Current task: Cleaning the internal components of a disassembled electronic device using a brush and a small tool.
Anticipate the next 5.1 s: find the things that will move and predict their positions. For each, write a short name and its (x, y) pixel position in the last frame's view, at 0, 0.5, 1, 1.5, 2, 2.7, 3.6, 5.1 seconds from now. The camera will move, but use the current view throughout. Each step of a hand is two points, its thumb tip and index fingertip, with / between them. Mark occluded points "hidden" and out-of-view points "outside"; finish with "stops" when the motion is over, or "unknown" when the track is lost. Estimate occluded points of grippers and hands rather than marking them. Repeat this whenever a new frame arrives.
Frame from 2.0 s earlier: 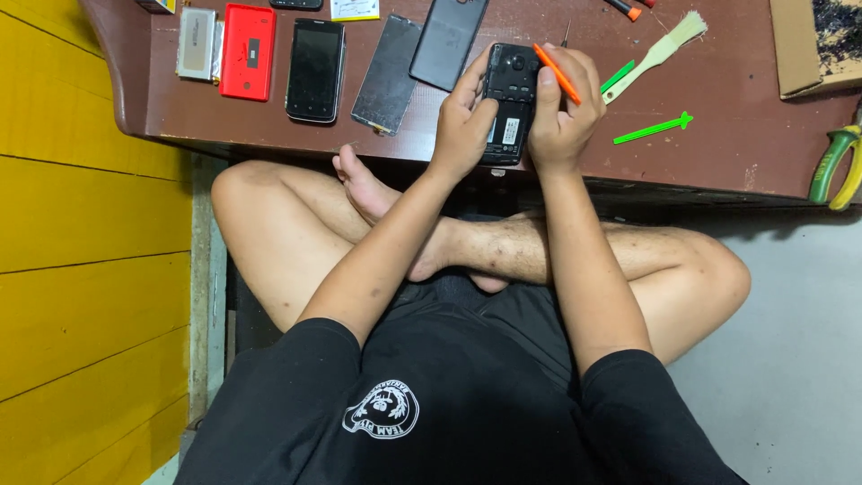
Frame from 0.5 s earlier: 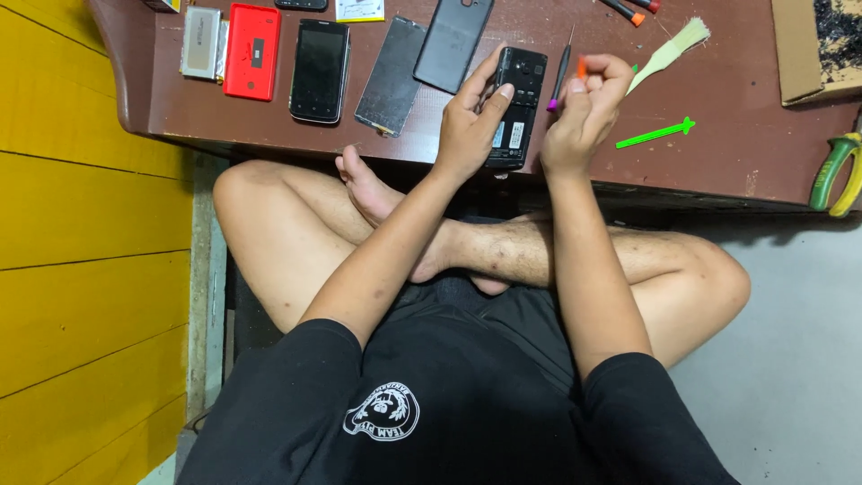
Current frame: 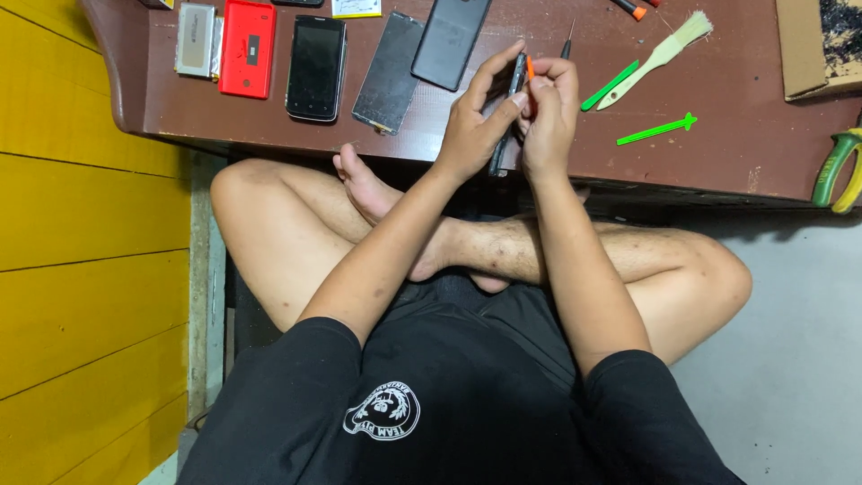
black phone with exposed internals: (509, 113) (512, 117) (510, 120) (509, 122) (509, 123) (510, 119) (510, 113) (495, 132)
orange plastic pry tool: (531, 70) (581, 64) (560, 88) (554, 84) (549, 84) (551, 78) (547, 57) (519, 84)
left hand: (521, 104)/(519, 49) (525, 100)/(524, 53) (522, 102)/(525, 52) (521, 101)/(522, 54) (520, 102)/(523, 53) (521, 100)/(524, 51) (510, 94)/(509, 42) (490, 141)/(483, 115)
right hand: (542, 82)/(536, 66) (556, 90)/(581, 37) (546, 89)/(547, 75) (539, 88)/(538, 75) (535, 86)/(534, 75) (536, 80)/(537, 69) (539, 59)/(536, 45) (508, 87)/(509, 81)

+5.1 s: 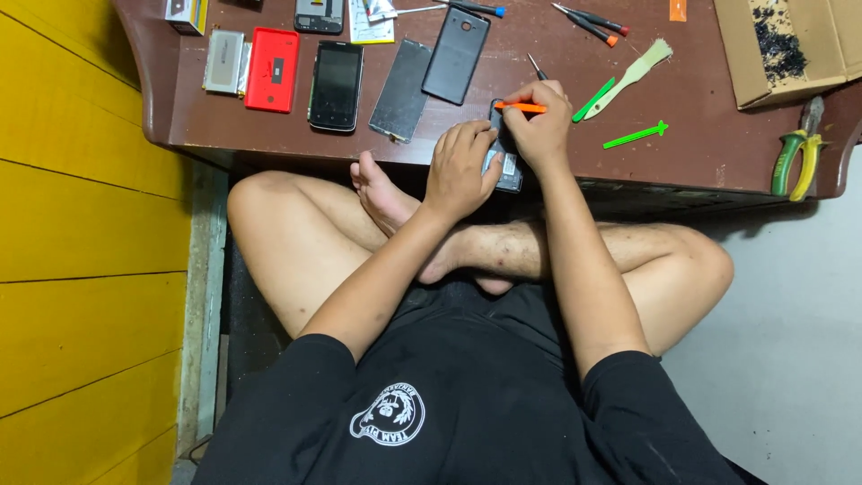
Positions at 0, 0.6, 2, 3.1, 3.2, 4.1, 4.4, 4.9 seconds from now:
orange plastic pry tool: (521, 106) (516, 110) (522, 102) (578, 92) (567, 89) stops
left hand: (500, 154)/(494, 130) (500, 157)/(494, 135) (492, 160)/(496, 135) (494, 160)/(495, 132) (495, 159)/(493, 124) (493, 156)/(498, 107) stops
right hand: (512, 109)/(512, 104) (510, 112)/(511, 111) (514, 110)/(512, 102) (562, 107)/(570, 82) (550, 113)/(564, 79) (599, 108)/(594, 84) (598, 110)/(591, 93) (592, 105)/(596, 93)

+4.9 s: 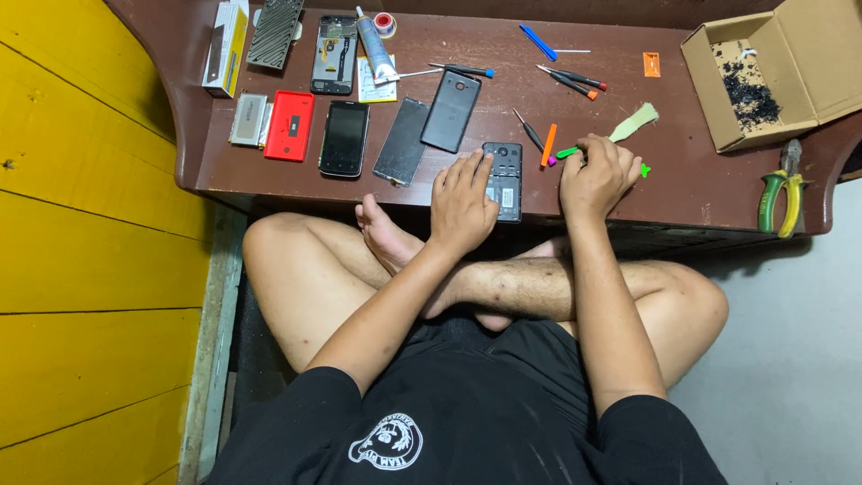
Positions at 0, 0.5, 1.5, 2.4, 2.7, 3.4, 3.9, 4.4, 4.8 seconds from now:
orange plastic pry tool: (548, 145) (548, 145) (548, 145) (629, 146) (623, 146) (606, 148) stops
pale green brush: (621, 132) (621, 132) (621, 132) (621, 132) (610, 137) (589, 102) (577, 98) (544, 123) (516, 130)
straight green pry tool: (571, 152) (581, 145) (558, 149) (595, 183) (600, 179) (612, 169) (622, 160) stops
right hand: (575, 154)/(578, 144) (578, 150)/(573, 144) (552, 153)/(556, 142) (625, 154)/(633, 161) (598, 154)/(590, 137) (607, 94)/(623, 85) (594, 91)/(606, 83) (564, 115)/(573, 105) (525, 120)/(533, 115)

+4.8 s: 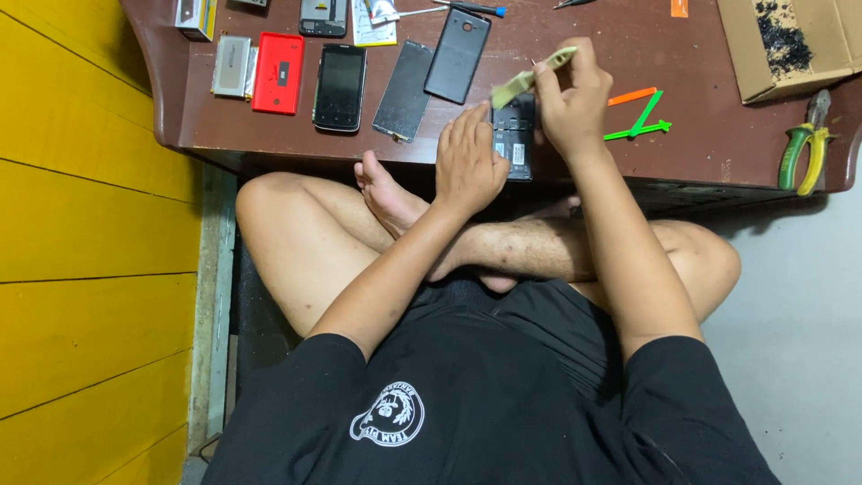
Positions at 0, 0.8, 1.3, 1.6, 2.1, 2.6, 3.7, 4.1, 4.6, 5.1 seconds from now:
pale green brush: (533, 75) (558, 86) (576, 103) (589, 95) (563, 83) (619, 14) (557, 72) (545, 87) (548, 77) (549, 81)
left hand: (495, 153)/(486, 119) (495, 153)/(486, 128) (496, 152)/(486, 126) (497, 151)/(488, 118) (502, 151)/(494, 109) (505, 153)/(493, 111) (538, 180)/(501, 115) (537, 178)/(500, 117) (513, 183)/(488, 115) (524, 178)/(491, 94)
right hand: (545, 63)/(555, 57) (564, 84)/(570, 81) (589, 105)/(602, 94) (590, 105)/(605, 95) (572, 97)/(575, 82) outside (542, 95)/(552, 75) (536, 100)/(540, 89) (549, 103)/(545, 86) (549, 109)/(545, 87)

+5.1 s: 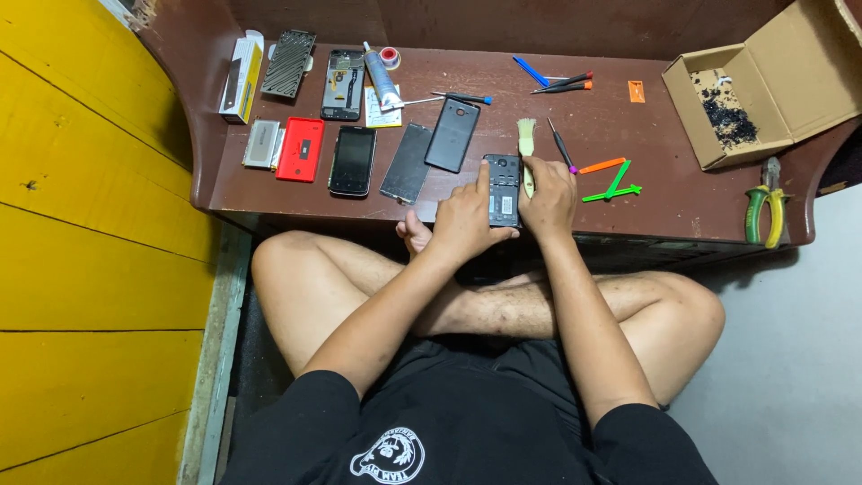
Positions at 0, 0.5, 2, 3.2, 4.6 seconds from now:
pale green brush: (527, 155) (531, 155) (557, 162) stops
right hand: (529, 177)/(524, 160) (529, 168)/(529, 158) (561, 155)/(553, 161) (571, 148)/(562, 153) (570, 149)/(561, 154)

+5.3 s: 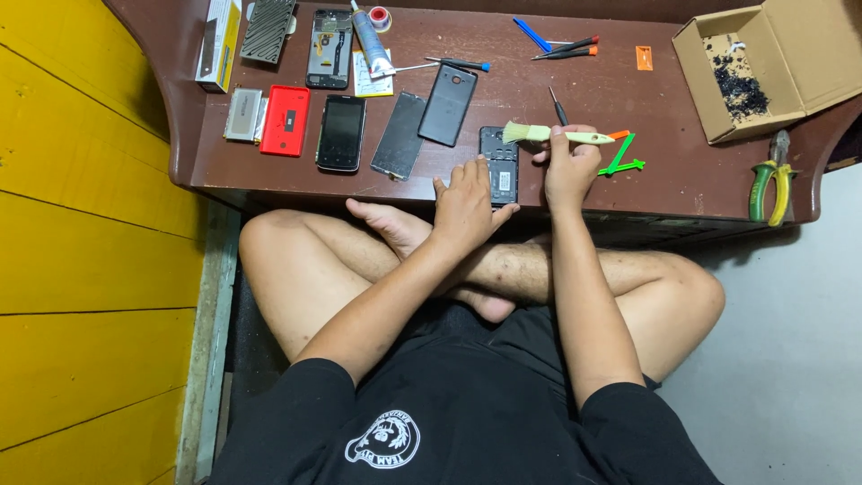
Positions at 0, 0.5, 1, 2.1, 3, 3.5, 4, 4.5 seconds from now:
pale green brush: (558, 135) (557, 134) (558, 134) (558, 133) (553, 140) (546, 147) (546, 173) (522, 192)
left hand: (515, 211)/(479, 158) (515, 210)/(479, 159) (516, 210)/(480, 159) (515, 210)/(479, 158) (517, 212)/(481, 158) (517, 213)/(482, 158) (508, 219)/(488, 170) (478, 224)/(476, 186)
right hand: (557, 129)/(560, 131) (555, 129)/(557, 132) (557, 128)/(557, 131) (557, 129)/(556, 133) (549, 132)/(542, 129) (541, 139)/(535, 147) (522, 152)/(528, 152) (499, 170)/(503, 161)

